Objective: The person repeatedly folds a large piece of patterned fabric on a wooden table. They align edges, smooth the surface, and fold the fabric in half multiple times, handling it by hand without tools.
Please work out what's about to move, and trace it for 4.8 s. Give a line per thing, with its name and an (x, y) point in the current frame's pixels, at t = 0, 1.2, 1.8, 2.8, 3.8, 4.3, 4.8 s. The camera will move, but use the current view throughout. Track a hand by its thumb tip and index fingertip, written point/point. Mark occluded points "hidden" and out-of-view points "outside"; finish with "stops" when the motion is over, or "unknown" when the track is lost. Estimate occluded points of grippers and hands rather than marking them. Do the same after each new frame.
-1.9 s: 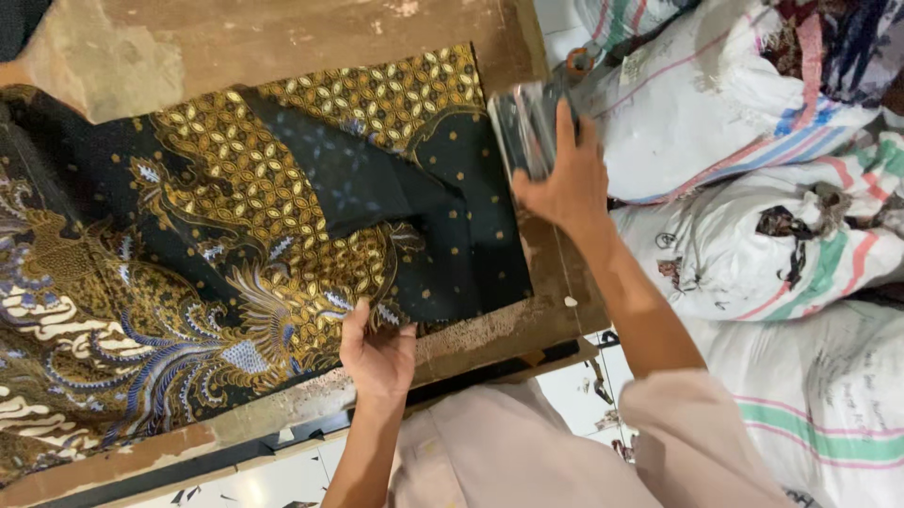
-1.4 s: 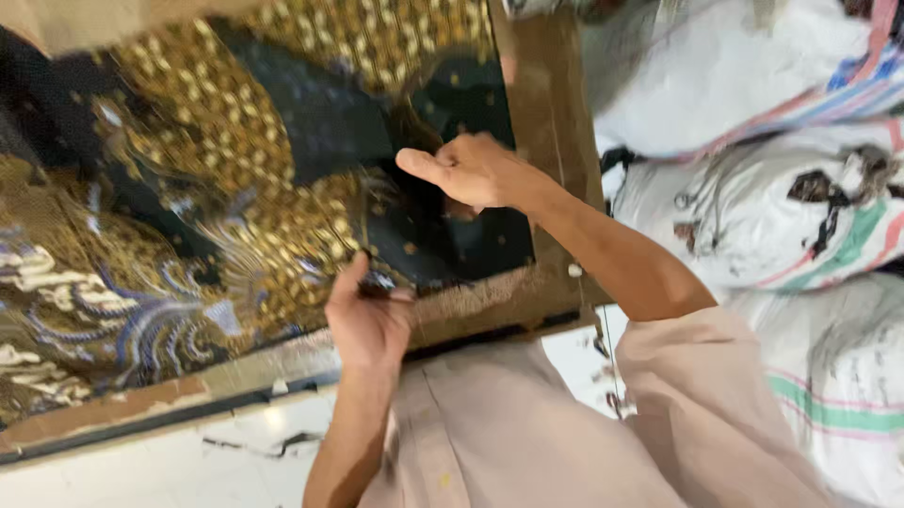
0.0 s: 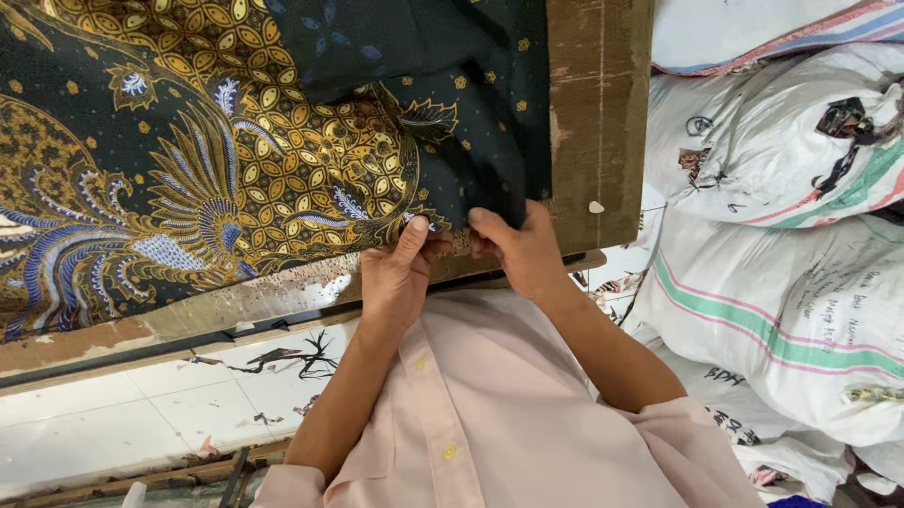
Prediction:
black and gold batik fabric piece: (240, 141) (249, 152) (259, 150) (269, 147) (268, 149) (259, 144) (253, 150)
left hand: (420, 222)/(424, 211) (345, 213)/(370, 191) (440, 224)/(444, 214) (446, 223)/(441, 210) (448, 221)/(446, 213) (434, 225)/(447, 227) (453, 218)/(462, 231)
right hand: (475, 210)/(472, 213) (450, 201)/(467, 176) (469, 218)/(474, 209) (477, 215)/(475, 233) (479, 216)/(475, 227) (471, 208)/(477, 219) (475, 209)/(480, 209)

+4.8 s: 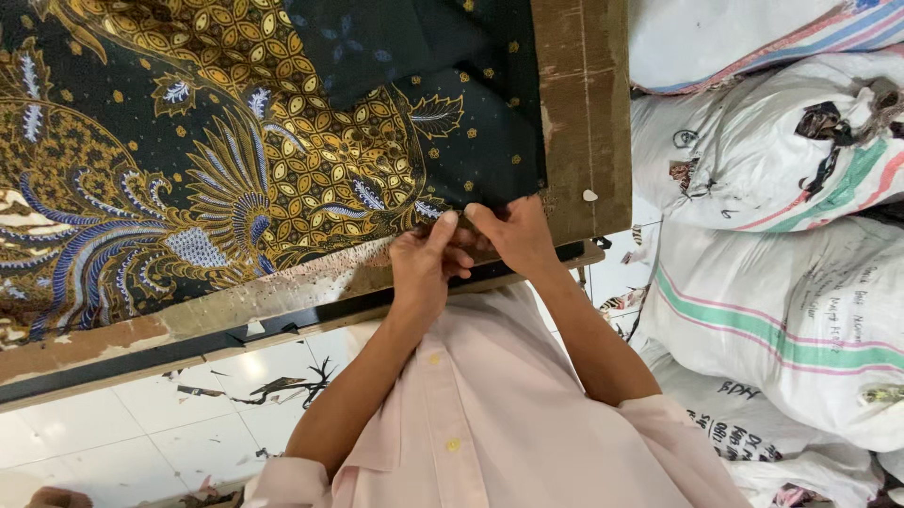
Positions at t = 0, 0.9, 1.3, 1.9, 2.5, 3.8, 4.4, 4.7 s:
black and gold batik fabric piece: (261, 148) (251, 145) (92, 138) outside (55, 54) outside outside outside
left hand: (448, 212)/(457, 226) (453, 207)/(460, 235) (187, 267)/(209, 267) outside outside outside outside outside
right hand: (469, 205)/(473, 206) (457, 201)/(472, 194) (363, 99)/(379, 93) outside outside outside outside outside

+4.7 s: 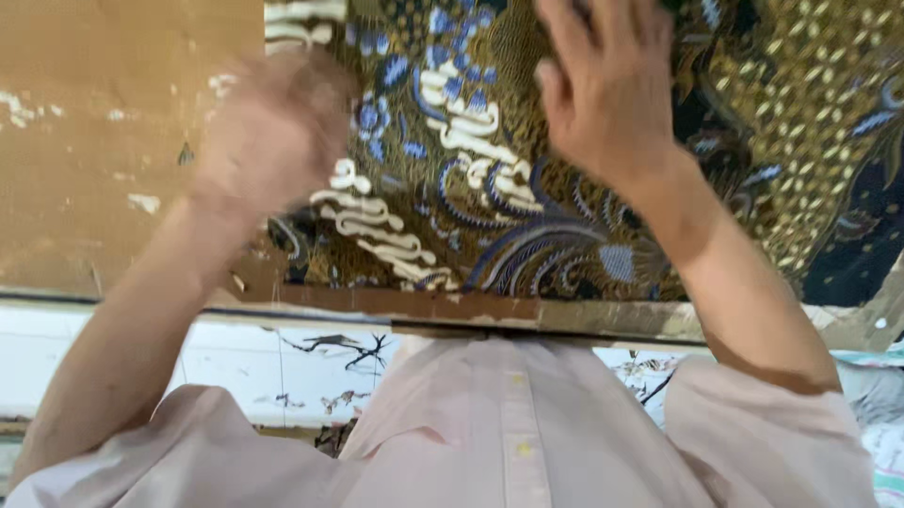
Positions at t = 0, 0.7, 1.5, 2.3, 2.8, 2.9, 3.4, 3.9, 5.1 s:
black and gold batik fabric piece: (565, 155) (572, 210) (555, 201) (578, 202) (589, 206) (600, 203) (658, 203) (703, 221) (741, 236)
left hand: (313, 117)/(324, 96) (281, 309)/(281, 305) (309, 296)/(313, 281) (336, 225)/(311, 168) (516, 329)/(534, 312) (570, 326)/(594, 287) (630, 283)/(639, 229) (732, 340)/(751, 337) (724, 313)/(752, 299)
right hand: (560, 72)/(554, 19) (458, 303)/(455, 289) (432, 302)/(424, 290) (370, 273)/(361, 223) (676, 320)/(676, 315) (677, 305)/(693, 282) (641, 305)/(656, 266) (772, 308)/(773, 304) (800, 308)/(800, 302)

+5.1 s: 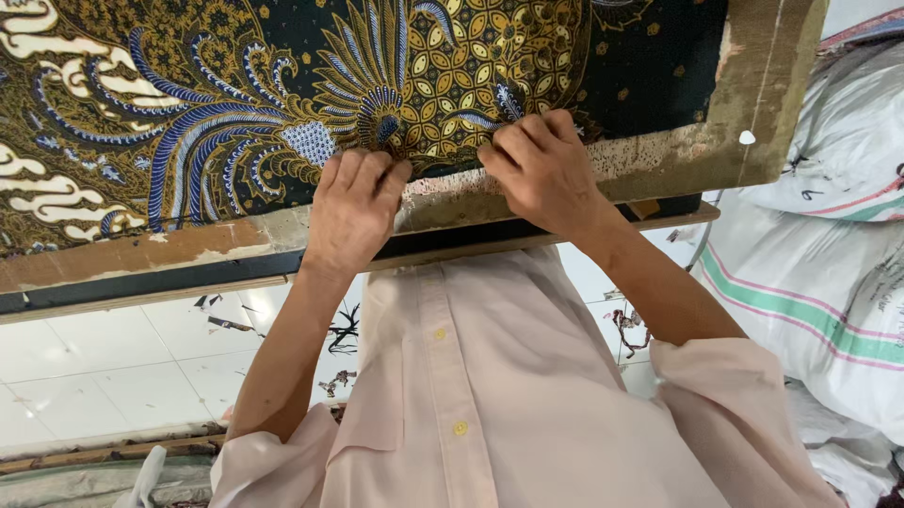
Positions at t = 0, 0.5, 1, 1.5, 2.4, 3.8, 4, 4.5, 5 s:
black and gold batik fabric piece: (325, 85) (335, 84) (380, 10) outside outside outside outside outside outside
left hand: (394, 191)/(404, 163) (473, 141)/(474, 95) (583, 109)/(579, 28) (588, 48)/outside outside outside outside (714, 29)/(753, 26) (664, 0)/outside
right hand: (499, 160)/(487, 152) (544, 231)/(537, 229) (704, 112)/(698, 92) outside outside (694, 117)/(725, 108) (685, 135)/(701, 135) (695, 156)/(718, 150) (751, 104)/(784, 81)

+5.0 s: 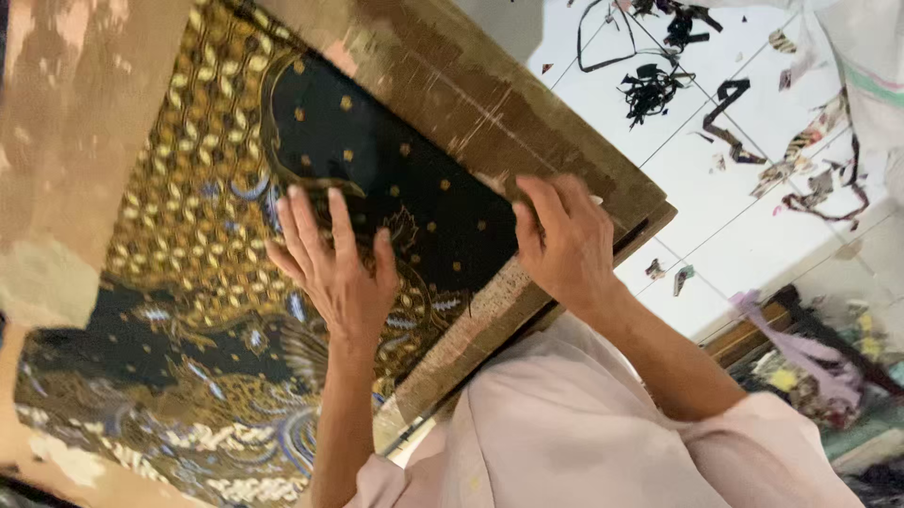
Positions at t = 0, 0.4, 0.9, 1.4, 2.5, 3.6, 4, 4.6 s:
black and gold batik fabric piece: (240, 303) (193, 365) (236, 418) (247, 465) (264, 453) (267, 463) (271, 465) (246, 482)
left hand: (378, 220)/(335, 182) (370, 238)/(314, 212) (427, 349)/(408, 334) (372, 383)/(353, 380) (364, 385)/(353, 374) (364, 404)/(345, 398) (365, 407)/(346, 400) (363, 455)/(353, 454)
right hand: (508, 202)/(508, 174) (384, 200)/(350, 155) (385, 221)/(349, 209) (386, 340)/(389, 336) (404, 318)/(385, 321) (409, 318)/(396, 325) (407, 313)/(399, 319) (323, 373)/(276, 373)

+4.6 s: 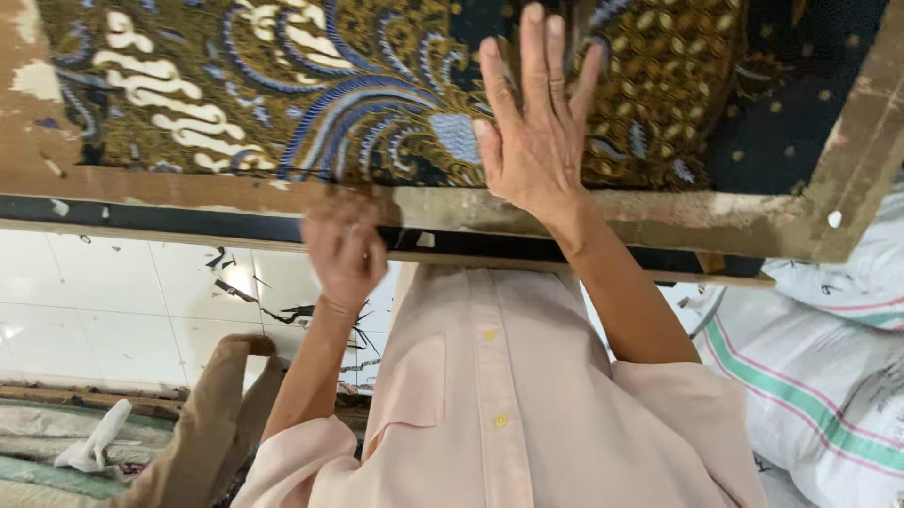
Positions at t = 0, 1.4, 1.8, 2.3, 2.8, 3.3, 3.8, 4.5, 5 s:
black and gold batik fabric piece: (438, 85) outside outside outside stops
black and gold batik fabric piece: hidden hidden outside outside outside outside outside (338, 10) (157, 38)
left hand: (370, 225)/(376, 212) outside outside outside outside unknown
right hand: (489, 121)/(497, 58) outside outside outside unknown

